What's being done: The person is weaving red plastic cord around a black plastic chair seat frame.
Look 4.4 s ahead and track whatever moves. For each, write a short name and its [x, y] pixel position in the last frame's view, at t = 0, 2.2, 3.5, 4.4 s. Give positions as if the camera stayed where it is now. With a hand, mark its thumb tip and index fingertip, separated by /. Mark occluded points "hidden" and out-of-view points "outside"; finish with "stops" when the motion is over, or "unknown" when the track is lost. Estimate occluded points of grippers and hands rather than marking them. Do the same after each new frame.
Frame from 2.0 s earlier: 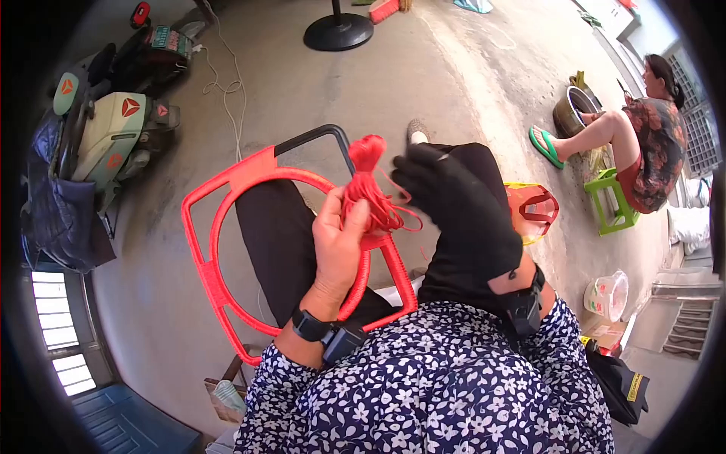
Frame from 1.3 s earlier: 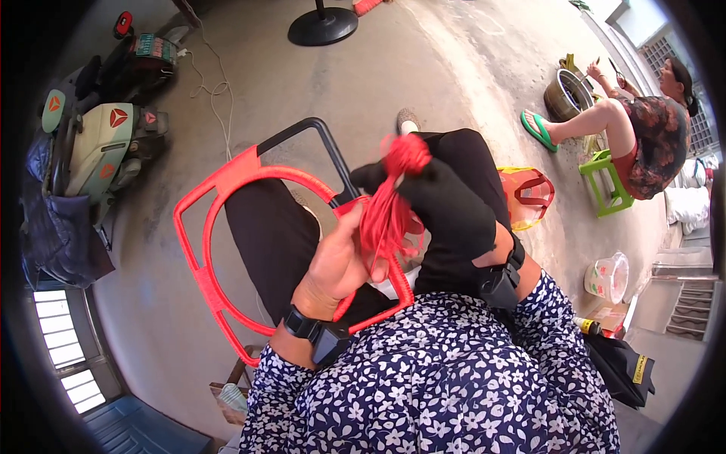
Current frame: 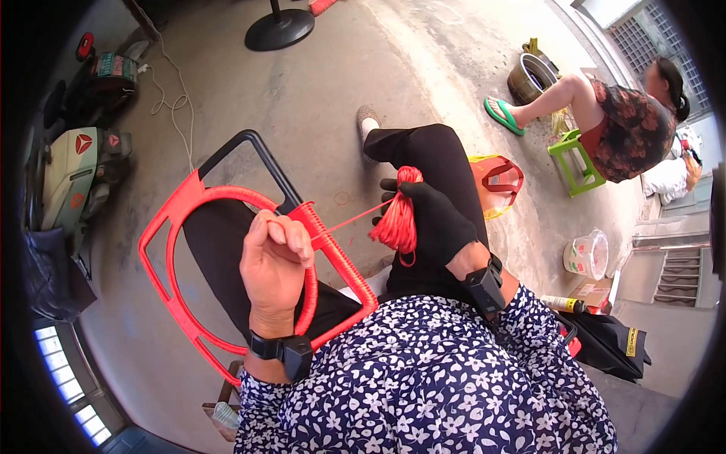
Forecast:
black seat frame wrapped in red cord: [252, 259] [209, 267] [209, 269] [227, 266]
bundle of red plastic cord: [400, 212] [221, 269] [212, 271] [234, 274]
left hand: [258, 214]/[276, 238] [216, 273]/[229, 274] [219, 264]/[234, 261] [232, 282]/[237, 259]
right hand: [404, 185]/[388, 184] [349, 209]/[358, 204] [357, 211]/[363, 208] [314, 148]/[315, 147]

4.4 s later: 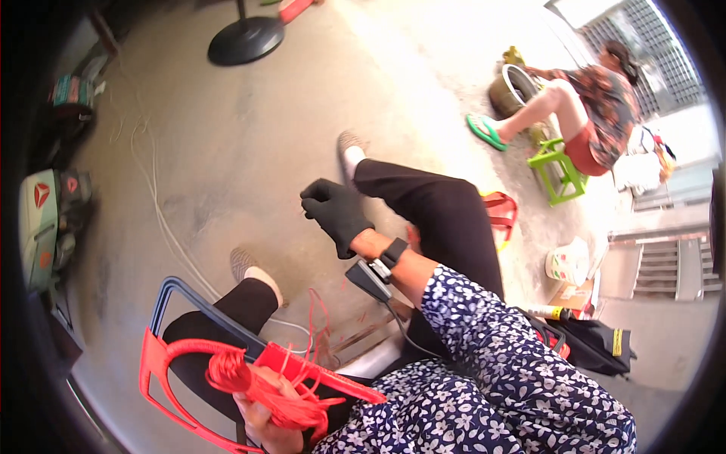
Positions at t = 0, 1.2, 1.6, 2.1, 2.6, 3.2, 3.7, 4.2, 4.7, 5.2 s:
black seat frame wrapped in red cord: [244, 369] [268, 381] [268, 374] [267, 369] outside [286, 375] [286, 362] [295, 360] [295, 359] [293, 365]
bundle of red plastic cord: [263, 388] [489, 261] [394, 323] [465, 280] [457, 265] [378, 346] [329, 391] [337, 413] [336, 391] [351, 376]
left hand: [265, 400]/[258, 369] [335, 349]/[321, 318] [361, 345]/[332, 308] [290, 337]/[277, 320] outside [276, 426]/[266, 368] [286, 425]/[295, 366] [299, 419]/[305, 365] [301, 415]/[306, 368] [294, 420]/[300, 363]
right hand: [307, 202]/[307, 197] [491, 238]/[477, 237] [367, 348]/[360, 325] [445, 268]/[440, 253] [444, 252]/[437, 245] [347, 361]/[334, 354] [327, 386]/[286, 387] [327, 387]/[299, 387] [327, 388]/[300, 382] [333, 391]/[315, 373]

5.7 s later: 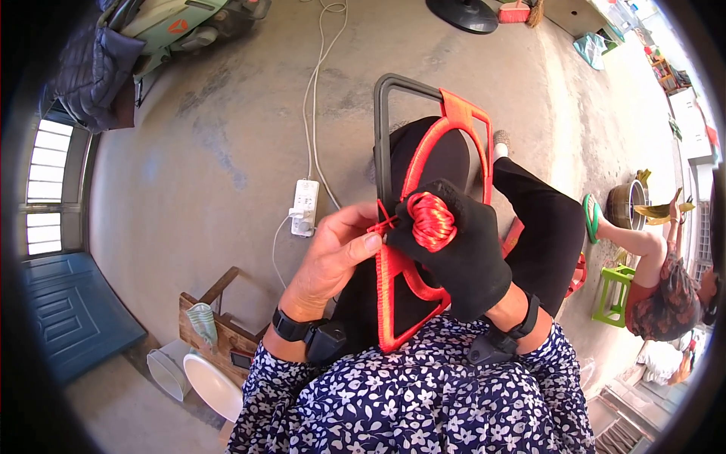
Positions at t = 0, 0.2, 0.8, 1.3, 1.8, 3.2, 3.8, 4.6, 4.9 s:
black seat frame wrapped in red cord: [429, 204] [430, 204] [430, 208] [422, 203] [531, 211] [360, 215] [357, 213] [363, 209] [370, 201]
bundle of red plastic cord: [431, 222] [418, 218] [461, 236] [522, 270] [583, 281] [485, 252] [468, 244] [586, 291] [453, 281]
left hand: [377, 235]/[390, 211] [366, 224]/[361, 228] [357, 223]/[355, 235] [402, 247]/[400, 259] [544, 285]/[535, 275] [452, 244]/[452, 243] [453, 248]/[451, 243] [413, 198]/[420, 199] [411, 192]/[421, 183]
right hand: [396, 237]/[407, 207] [385, 234]/[400, 204] [428, 259]/[426, 227] [486, 264]/[483, 256] [553, 277]/[550, 255] [464, 253]/[462, 256] [456, 250]/[450, 249] [617, 278]/[603, 264] [451, 297]/[445, 275]

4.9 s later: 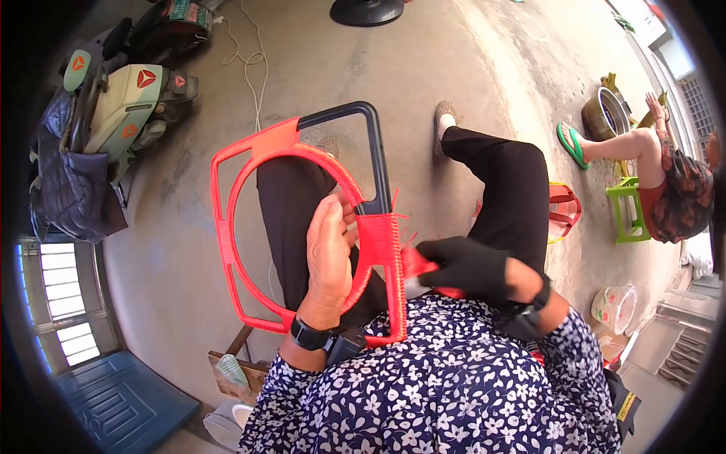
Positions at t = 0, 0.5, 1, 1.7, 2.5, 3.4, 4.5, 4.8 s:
bundle of red plastic cord: [422, 267] [339, 224] [462, 180] [454, 233] [537, 210] [444, 233] [489, 227] [443, 218]
left hand: [338, 203]/[348, 190] [336, 217]/[315, 195] [353, 217]/[344, 200] [372, 217]/[385, 216] [365, 210]/[383, 207] [392, 252]/[398, 202] [374, 209]/[384, 199] [372, 208]/[384, 198]
right hand: [423, 283]/[415, 264] [412, 188]/[405, 165] [456, 182]/[444, 162] [450, 244]/[450, 231] [528, 203]/[527, 197] [430, 252]/[429, 243] [470, 219]/[469, 212] [423, 226]/[425, 206]

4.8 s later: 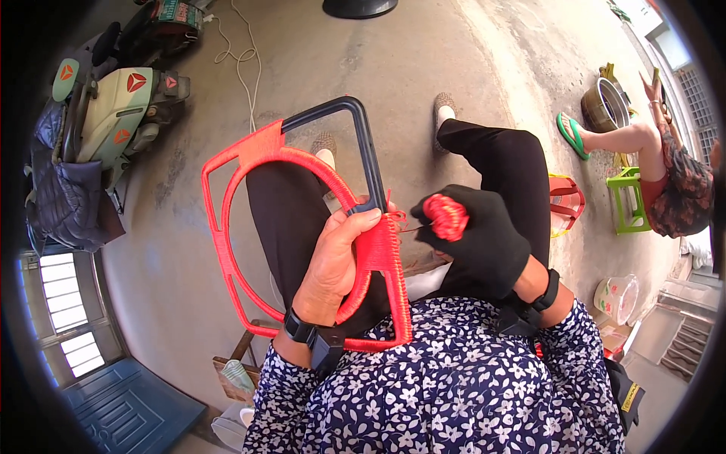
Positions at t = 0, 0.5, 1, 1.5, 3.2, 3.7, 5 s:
bundle of red plastic cord: [445, 218] [431, 206] [431, 229] [442, 235] [406, 184] [455, 218] [458, 202]
left hand: [370, 210]/[383, 198] [379, 214]/[379, 197] [384, 210]/[398, 199] [380, 204]/[385, 197] [398, 212]/[402, 205] [392, 208]/[392, 203] [404, 214]/[412, 212]
right hand: [424, 227]/[426, 205] [405, 217]/[407, 213] [425, 226]/[415, 203] [430, 234]/[424, 213] [400, 195]/[390, 173] [434, 218]/[431, 228] [463, 153]/[464, 174]

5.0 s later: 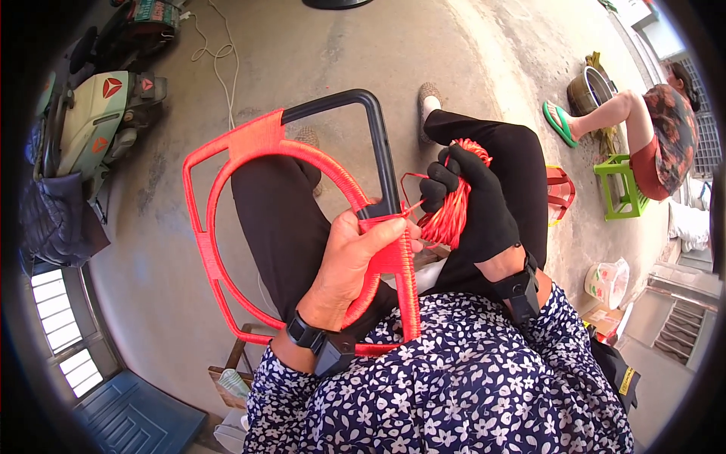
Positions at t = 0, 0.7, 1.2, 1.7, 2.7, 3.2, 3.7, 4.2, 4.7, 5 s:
bundle of red plastic cord: [454, 199] [450, 200] [445, 204] [451, 201] [450, 206] [452, 204] [455, 215] [471, 223] stops
left hand: [397, 215]/[405, 211] [351, 207]/[365, 214] [352, 226]/[355, 224] [362, 216]/[365, 218] [396, 221]/[413, 219] [396, 216]/[409, 221] [394, 218]/[403, 213] [393, 220]/[403, 217] [356, 219]/[370, 228] [393, 218]/[402, 222]
right hand: [457, 148]/[459, 169] [451, 150]/[449, 167] [447, 156]/[446, 178] [457, 148]/[456, 170] [451, 159]/[451, 178] [459, 156]/[457, 174] [459, 166]/[461, 185] [471, 184]/[473, 200] [470, 188]/[471, 195] [466, 188]/[468, 199]

